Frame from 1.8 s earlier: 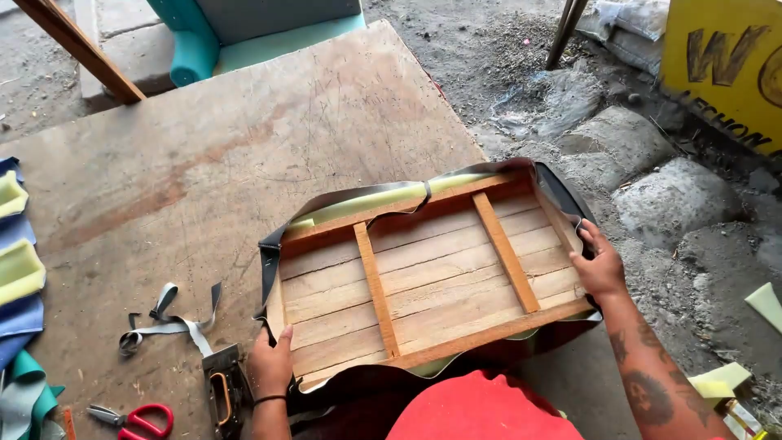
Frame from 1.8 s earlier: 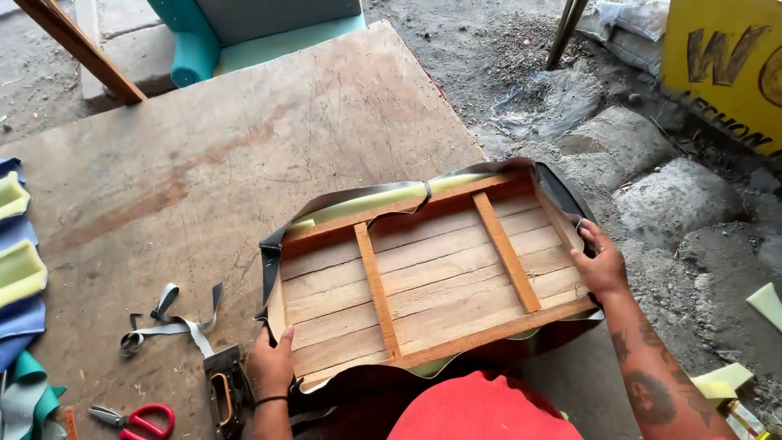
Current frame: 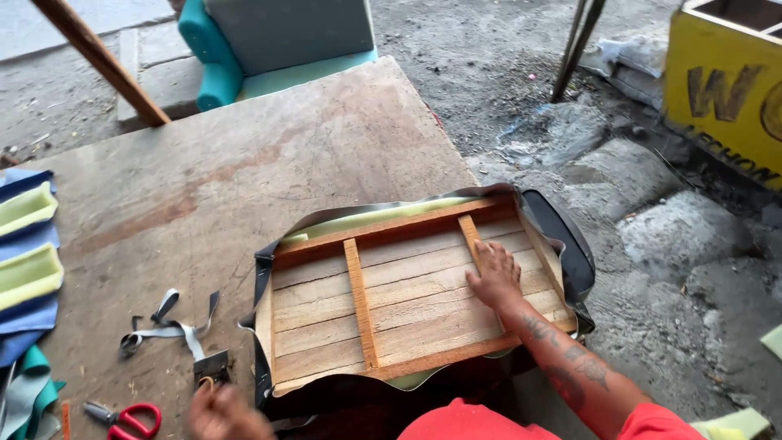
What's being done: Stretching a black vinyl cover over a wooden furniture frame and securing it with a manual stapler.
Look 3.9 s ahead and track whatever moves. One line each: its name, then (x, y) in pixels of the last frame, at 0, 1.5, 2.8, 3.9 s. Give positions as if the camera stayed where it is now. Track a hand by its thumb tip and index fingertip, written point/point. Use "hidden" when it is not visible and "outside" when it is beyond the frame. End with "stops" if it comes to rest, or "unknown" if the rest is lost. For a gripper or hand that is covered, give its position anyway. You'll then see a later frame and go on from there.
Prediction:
wooden seat frame with black vinyl cover: (415, 297) (391, 271) (404, 292) (406, 273)
right hand: (469, 272)/(475, 240) (436, 278)/(439, 248) (463, 382)/(451, 369) (450, 339)/(448, 338)

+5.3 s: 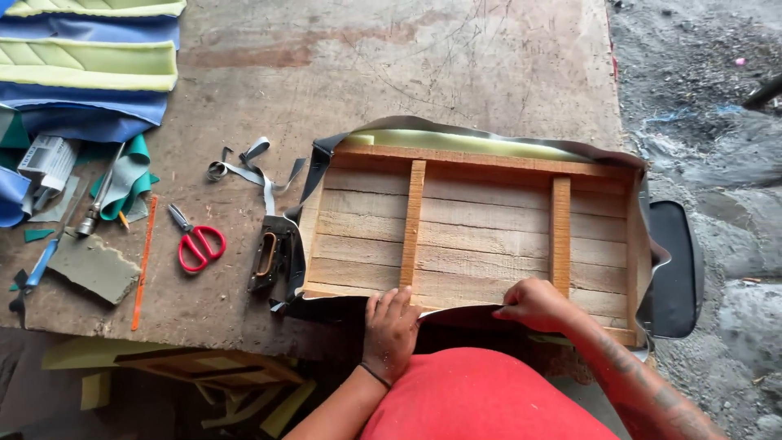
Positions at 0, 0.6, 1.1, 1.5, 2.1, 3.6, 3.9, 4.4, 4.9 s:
wooden seat frame with black vinyl cover: (474, 235) (482, 215) (490, 184) (486, 174) (490, 157) (488, 197) (470, 237) (468, 242) (474, 227)
left hand: (423, 319)/(420, 312) (426, 241)/(419, 248) (439, 151)/(424, 163) (432, 147)/(430, 151) (442, 127)/(437, 136) (482, 230)/(465, 218) (448, 335)/(446, 306) (458, 330)/(437, 321) (466, 288)/(450, 289)
right hand: (502, 316)/(507, 316) (519, 255)/(533, 263) (512, 167)/(532, 183) (512, 152)/(519, 171) (499, 127)/(519, 147) (509, 249)/(515, 221) (489, 342)/(492, 312) (474, 332)/(496, 329) (484, 300)/(499, 299)

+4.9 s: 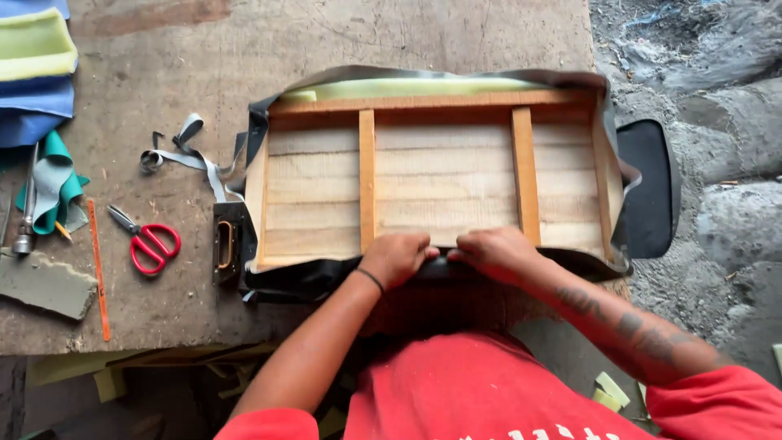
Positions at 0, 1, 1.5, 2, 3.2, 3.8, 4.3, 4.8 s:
wooden seat frame with black vinyl cover: (437, 183) (437, 109) (432, 67) (435, 99) (421, 160) (425, 153) (423, 142) (439, 142)
manual metal staple gun: (229, 244) (229, 244) (229, 244) (229, 244) (232, 245) (221, 265) (331, 300) (377, 260)
left hand: (435, 250)/(421, 252) (398, 61)/(390, 76) (406, 31)/(396, 37) (405, 64)/(397, 76) (254, 256)/(215, 254) (228, 255)/(233, 259) (343, 306)/(355, 311) (394, 276)/(381, 273)
right hand: (456, 259)/(471, 256) (438, 61)/(450, 86) (434, 69)/(443, 11) (422, 70)/(430, 77) (405, 221)/(434, 222) (405, 220)/(433, 217) (402, 219)/(429, 216) (405, 216)/(419, 218)

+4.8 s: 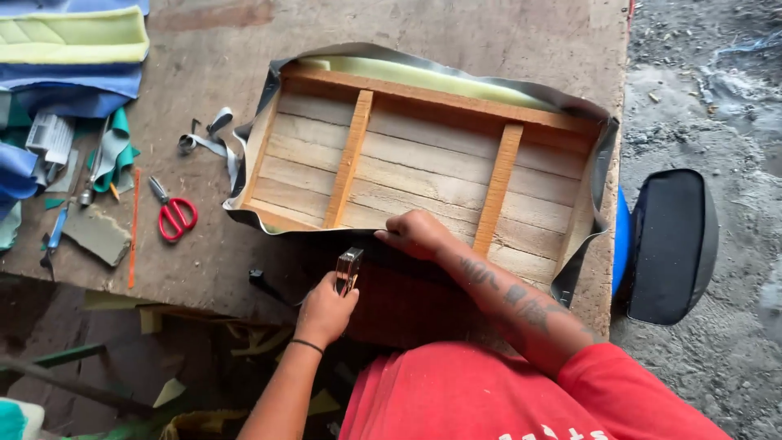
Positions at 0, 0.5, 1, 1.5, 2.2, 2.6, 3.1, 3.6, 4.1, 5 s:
wooden seat frame with black vinyl cover: (425, 169) (426, 167) (429, 166) (430, 162) (431, 160) (421, 166) (389, 180) (396, 175) (492, 209) (455, 215)
manual metal staple gun: (348, 271) (347, 270) (359, 273) (374, 282) (403, 288) (285, 309) (226, 270) stops
left hand: (356, 291)/(349, 285) (349, 294)/(348, 292) (365, 294)/(363, 289) (380, 307)/(378, 301) (406, 311)/(403, 310) (305, 316)/(299, 321) (208, 194)/(212, 192) (288, 289)/(310, 301) (261, 260)/(279, 257) (354, 263)/(352, 264)
right hand: (378, 236)/(396, 240) (377, 239)/(395, 243) (377, 236)/(394, 240) (375, 234)/(393, 239) (375, 233)/(391, 238) (377, 248)/(391, 238) (391, 268)/(395, 268) (478, 216)/(516, 201) (391, 230)/(405, 192) (392, 324)/(396, 321)

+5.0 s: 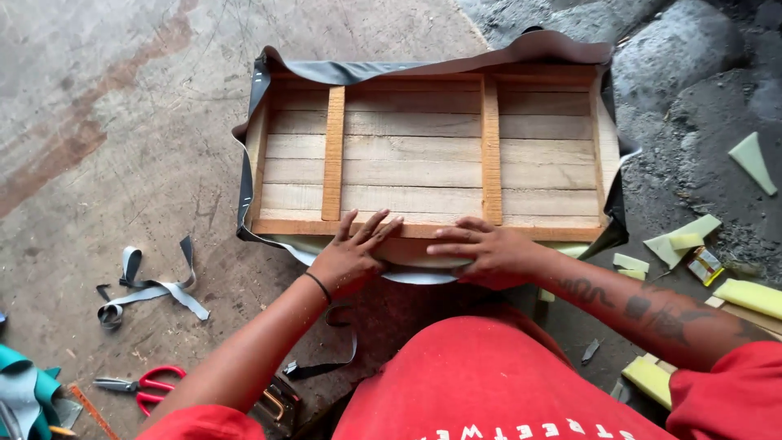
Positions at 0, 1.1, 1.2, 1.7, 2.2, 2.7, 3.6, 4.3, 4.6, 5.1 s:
wooden seat frame with black vinyl cover: (428, 159) (431, 167) (429, 156) (428, 133) (435, 61) outside (443, 53) (429, 107) (416, 116) (425, 130)
left hand: (375, 271)/(376, 272) (388, 262)/(391, 260) (389, 241)/(392, 242) (393, 197)/(391, 199) (400, 32)/(389, 23) outside (411, 11)/(400, 31) (379, 135)/(377, 142) (375, 169)/(372, 175) (377, 205)/(372, 206)
right hand: (457, 280)/(457, 276) (455, 259)/(455, 257) (455, 236)/(457, 237) (429, 195)/(453, 200) (413, 36)/(429, 56) outside (429, 19)/(453, 41) (432, 139)/(448, 155) (415, 181)/(438, 189) (422, 221)/(400, 218)

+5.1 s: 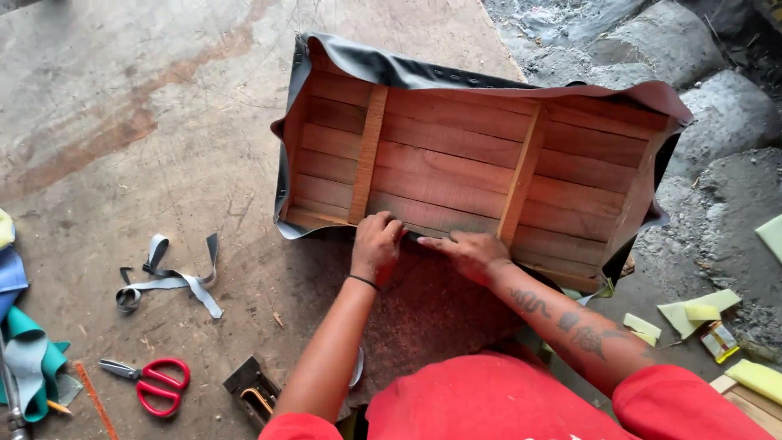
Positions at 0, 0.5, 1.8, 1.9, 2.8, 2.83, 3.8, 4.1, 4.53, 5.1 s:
wooden seat frame with black vinyl cover: (464, 165) (472, 164) (478, 170) (476, 172) (486, 164) (486, 165) (490, 165) (495, 169) (499, 169) (492, 168)
manual metal staple gun: (254, 391) (255, 394) (395, 265) (398, 271) (427, 281) (428, 280) (440, 279) (445, 278) (464, 285) (379, 325)
left hand: (405, 229)/(399, 230) (312, 372)/(265, 387) (408, 287)/(398, 283) (409, 295)/(404, 283) (437, 300)/(425, 299) (439, 297)/(425, 298) (442, 304)/(438, 296) (453, 296)/(442, 297) (472, 305)/(459, 303) (385, 348)/(377, 335)
right hand: (448, 253)/(426, 246) (451, 244)/(421, 238) (454, 244)/(426, 227) (453, 243)/(427, 224) (451, 232)/(441, 213) (452, 232)/(441, 214) (463, 224)/(455, 209) (486, 220)/(482, 204) (503, 209)/(500, 198) (466, 211)/(466, 204)

